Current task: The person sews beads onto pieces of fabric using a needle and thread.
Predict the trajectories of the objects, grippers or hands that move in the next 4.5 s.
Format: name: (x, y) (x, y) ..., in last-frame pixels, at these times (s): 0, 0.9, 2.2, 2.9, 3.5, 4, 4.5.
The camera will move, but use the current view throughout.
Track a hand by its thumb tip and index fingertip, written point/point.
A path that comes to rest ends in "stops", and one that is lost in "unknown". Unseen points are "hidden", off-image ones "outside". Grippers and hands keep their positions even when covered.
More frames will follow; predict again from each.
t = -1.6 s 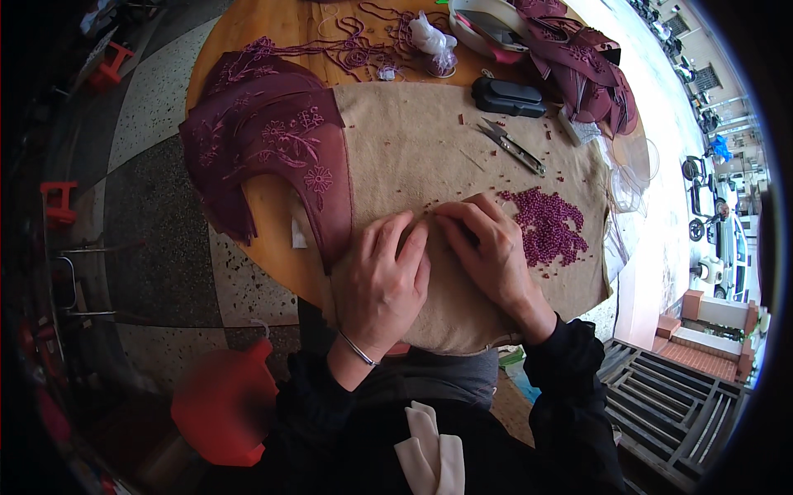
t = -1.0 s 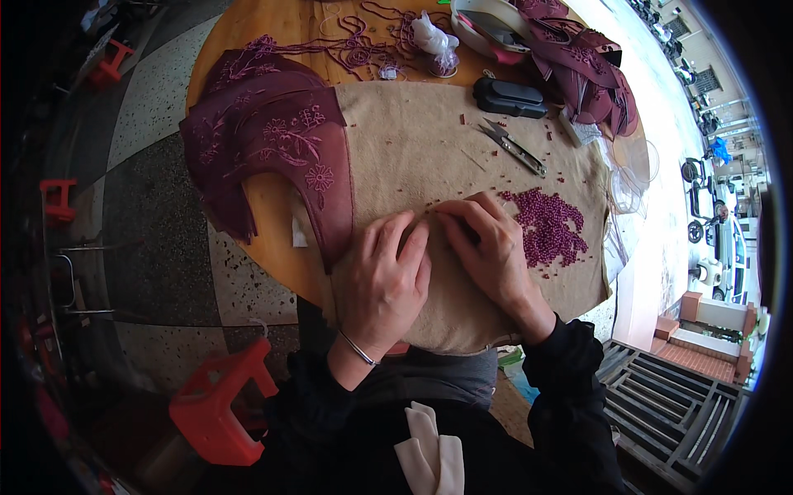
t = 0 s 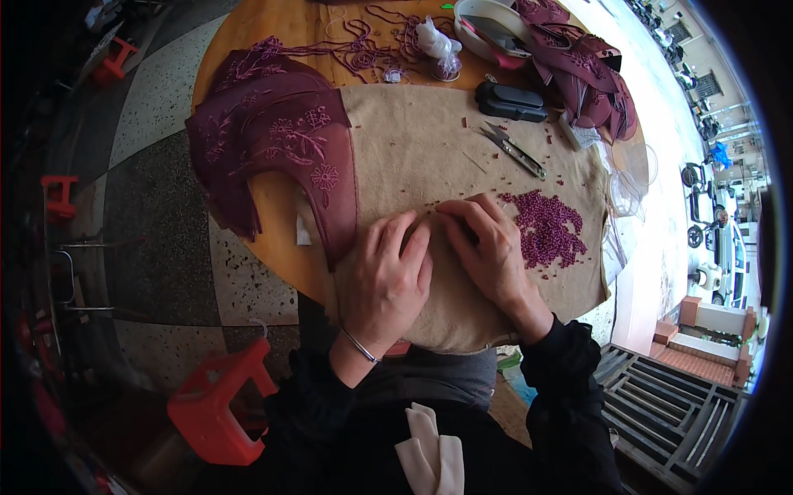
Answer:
sewing needle with maroon thread: (430, 212) (420, 203) (460, 322) (452, 322) (457, 334) (463, 349) (548, 279)
left hand: (423, 252)/(425, 224) (423, 253)/(424, 223) (452, 319)/(456, 325) (441, 320)/(448, 325) (451, 333)/(443, 341) (461, 346)/(453, 355) (278, 206)/(279, 183)
right hand: (450, 224)/(446, 208) (445, 227)/(432, 204) (471, 336)/(465, 318) (467, 332)/(460, 315) (465, 354)/(469, 331) (473, 369)/(475, 356) (551, 294)/(556, 285)

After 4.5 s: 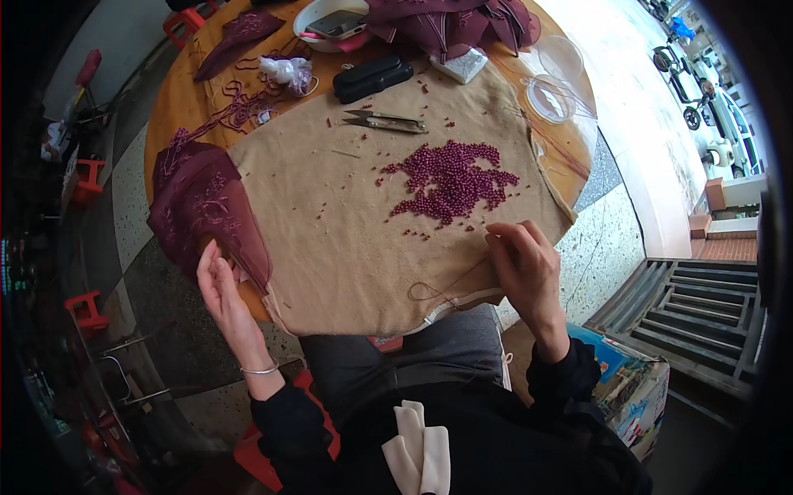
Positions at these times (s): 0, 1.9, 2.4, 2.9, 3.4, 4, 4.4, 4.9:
embroidered maroon mesh fabric piece: (213, 213) (213, 213) (205, 214) (194, 249) (230, 319) (240, 337) (234, 338) (256, 345)
sewing needle with maroon thread: (484, 228) (518, 190) (511, 185) (538, 203) (364, 389) (335, 376) (334, 379) (338, 361)
left hand: (215, 261)/(215, 243) (228, 251)/(228, 239) (226, 250)/(225, 236) (219, 284)/(213, 260) (305, 370)/(236, 320) (332, 385)/(255, 342) (334, 389)/(256, 350) (336, 376)/(317, 380)
right hand: (496, 242)/(495, 231) (525, 199)/(528, 191) (520, 196)/(523, 187) (546, 190)/(546, 185) (393, 392)/(390, 383) (363, 385)/(355, 375) (363, 389)/(352, 375) (356, 381)/(357, 365)

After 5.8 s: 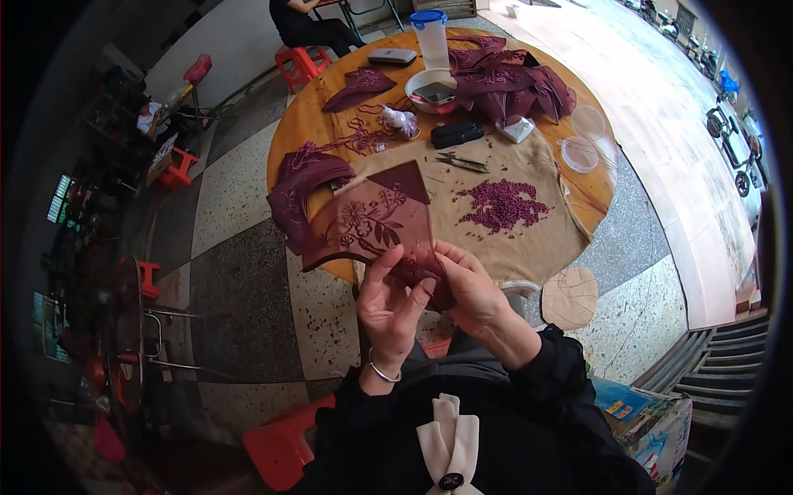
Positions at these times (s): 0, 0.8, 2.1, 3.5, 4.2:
embroidered maroon mesh fabric piece: (382, 223) (310, 288) (373, 277) (391, 279) (389, 282)
sewing needle with maroon thread: (431, 254) (693, 264) (429, 300) (440, 310) (435, 312)
left hand: (427, 287)/(394, 245) (242, 296)/(280, 258) (394, 327)/(386, 281) (410, 334)/(407, 285) (413, 330)/(408, 285)
right hand: (428, 244)/(415, 247) (708, 258)/(700, 255) (434, 304)/(426, 299) (434, 324)/(421, 322) (437, 319)/(437, 310)

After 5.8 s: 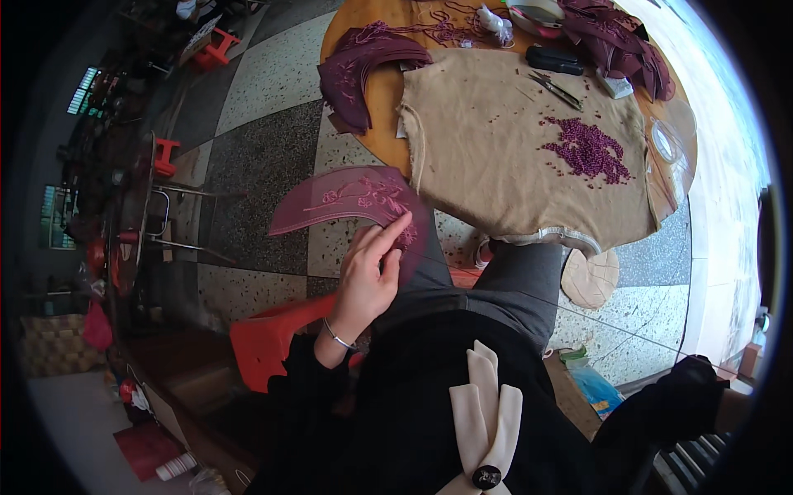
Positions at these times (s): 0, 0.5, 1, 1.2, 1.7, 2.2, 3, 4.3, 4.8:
embroidered maroon mesh fabric piece: (369, 200) (311, 198) (283, 172) (306, 163) (441, 153) (481, 161) (492, 168) (501, 176) (494, 175)
sewing needle with maroon thread: hidden hidden (418, 302) (439, 292) (562, 302) (522, 236) (523, 239) (523, 246) (523, 247)
left hand: (392, 246)/(405, 212) (362, 228)/(357, 201) (297, 180)/(298, 162) (317, 178)/(308, 152) (470, 205)/(462, 155) (501, 234)/(493, 177) (508, 242)/(510, 191) (512, 250)/(515, 196) (509, 251)/(515, 204)

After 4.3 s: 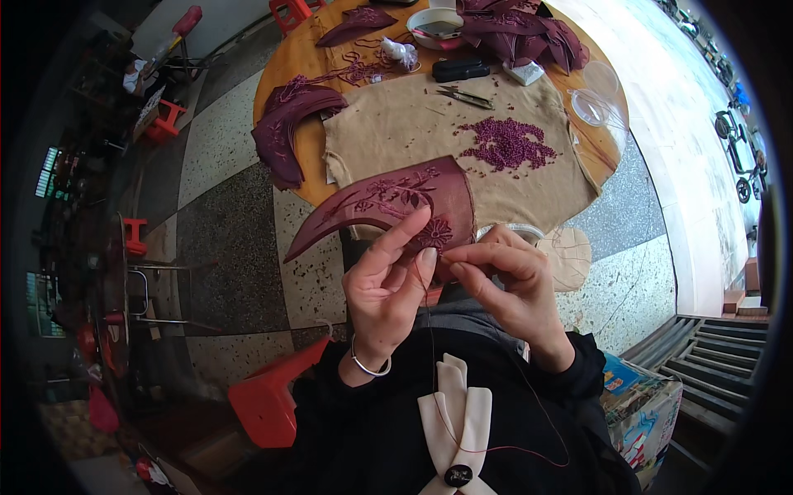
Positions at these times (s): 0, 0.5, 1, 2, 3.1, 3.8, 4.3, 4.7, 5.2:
embroidered maroon mesh fabric piece: (403, 198) (398, 199) (411, 211) (411, 206) (403, 209) (359, 213) (161, 161) (143, 194) (288, 187)
sewing needle with maroon thread: (441, 254) (442, 255) (445, 254) (441, 255) (447, 256) (438, 240) (729, 250) (600, 243) (350, 239)
left hand: (431, 259)/(419, 211) (431, 261)/(423, 218) (433, 263)/(417, 207) (433, 261)/(412, 208) (439, 263)/(416, 210) (426, 251)/(432, 210) (205, 202)/(216, 154) (173, 225)/(178, 191) (310, 257)/(311, 211)
right hand: (464, 269)/(450, 257) (464, 270)/(451, 259) (464, 265)/(451, 255) (457, 268)/(450, 256) (456, 263)/(456, 250) (445, 249)/(451, 234) (736, 269)/(738, 235) unknown

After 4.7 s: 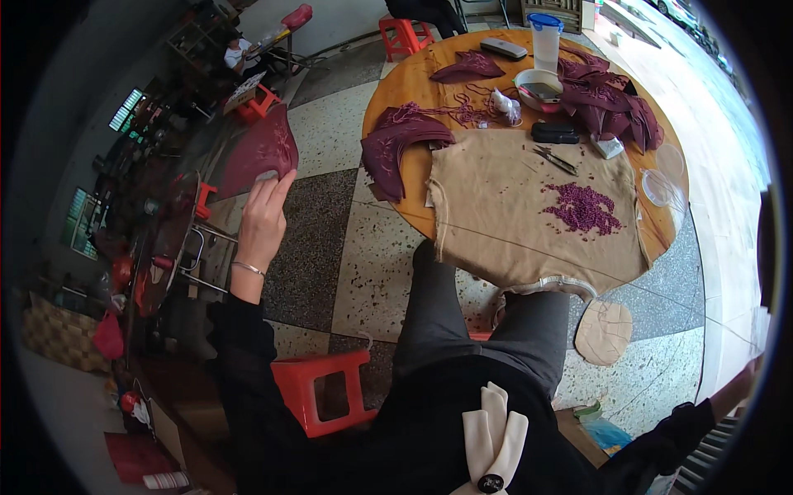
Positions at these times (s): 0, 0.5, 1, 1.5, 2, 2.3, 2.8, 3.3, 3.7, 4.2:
embroidered maroon mesh fabric piece: (260, 151) (426, 195) (458, 246) (475, 257) (473, 256) (458, 245) (447, 226) (443, 212) (448, 213) (460, 220)
sewing needle with maroon thread: (645, 295) (455, 255) (556, 219) (615, 212) (653, 257) (669, 341) (556, 242) (556, 231) stops
left hand: (279, 192)/(300, 162) (426, 259)/(440, 220) (447, 310)/(469, 268) (459, 329)/(483, 285) (459, 307)/(469, 291) (446, 307)/(444, 275) (448, 277)/(442, 252) (457, 264)/(447, 239) (461, 263)/(451, 238) (479, 268)/(467, 233)

